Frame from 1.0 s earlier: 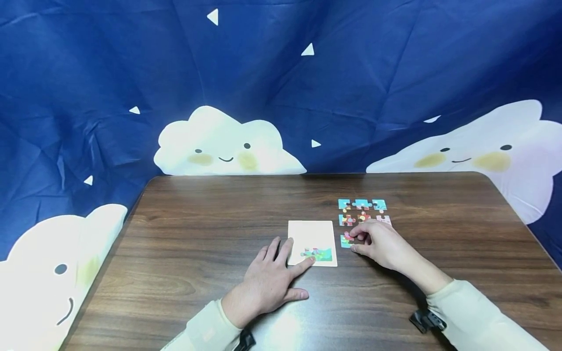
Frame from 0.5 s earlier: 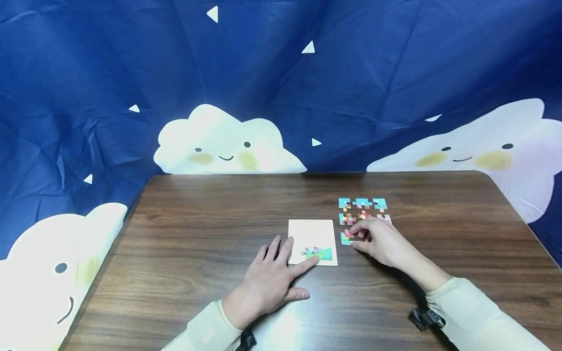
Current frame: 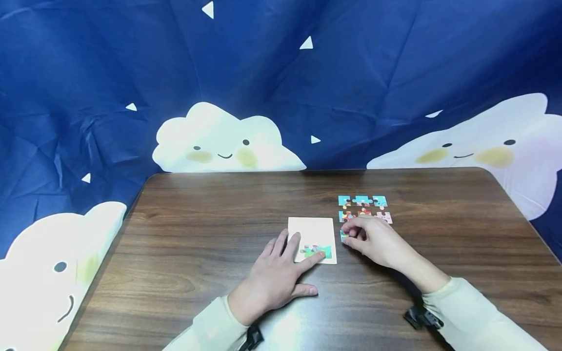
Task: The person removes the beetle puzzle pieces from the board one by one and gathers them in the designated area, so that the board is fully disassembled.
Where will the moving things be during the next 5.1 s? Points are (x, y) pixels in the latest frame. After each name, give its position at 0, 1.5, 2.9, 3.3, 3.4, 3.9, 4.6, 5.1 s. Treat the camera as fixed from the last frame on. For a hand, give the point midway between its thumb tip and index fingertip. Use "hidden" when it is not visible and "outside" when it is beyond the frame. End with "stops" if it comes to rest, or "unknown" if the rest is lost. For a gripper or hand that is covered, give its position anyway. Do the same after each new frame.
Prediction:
green and pink edge puzzle piece: (311, 251) (310, 251) (319, 245) (341, 238) (343, 238) (363, 238) stops
right hand: (348, 236) (321, 247) (332, 239) (352, 234) (355, 234) (374, 234) stops

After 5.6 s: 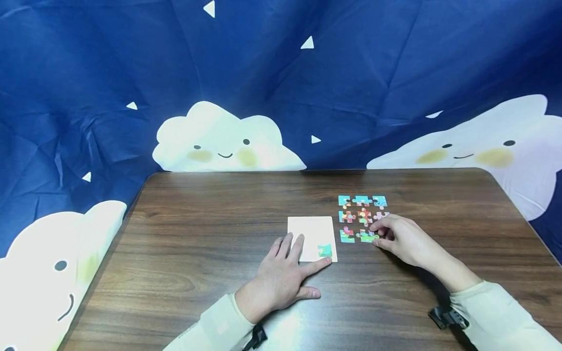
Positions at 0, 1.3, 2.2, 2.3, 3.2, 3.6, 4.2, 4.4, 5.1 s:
green and teal corner puzzle piece: (325, 250) (324, 251) (324, 250) (324, 250) (324, 250) (325, 250) (328, 248) (333, 245) (362, 240)
right hand: (376, 237) (331, 243) (330, 245) (331, 245) (331, 244) (333, 243) (336, 241) (341, 239) (371, 235)

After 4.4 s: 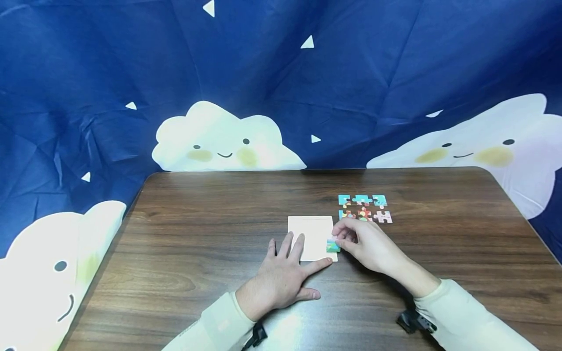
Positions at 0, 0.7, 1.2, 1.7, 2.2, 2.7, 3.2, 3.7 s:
green and teal corner puzzle piece: (333, 245) (362, 239) (381, 237) (389, 235) (389, 235) (388, 234) (389, 235) hidden
right hand: (341, 238) (371, 234) (389, 231) (397, 229) (397, 230) (396, 236) (397, 236) unknown

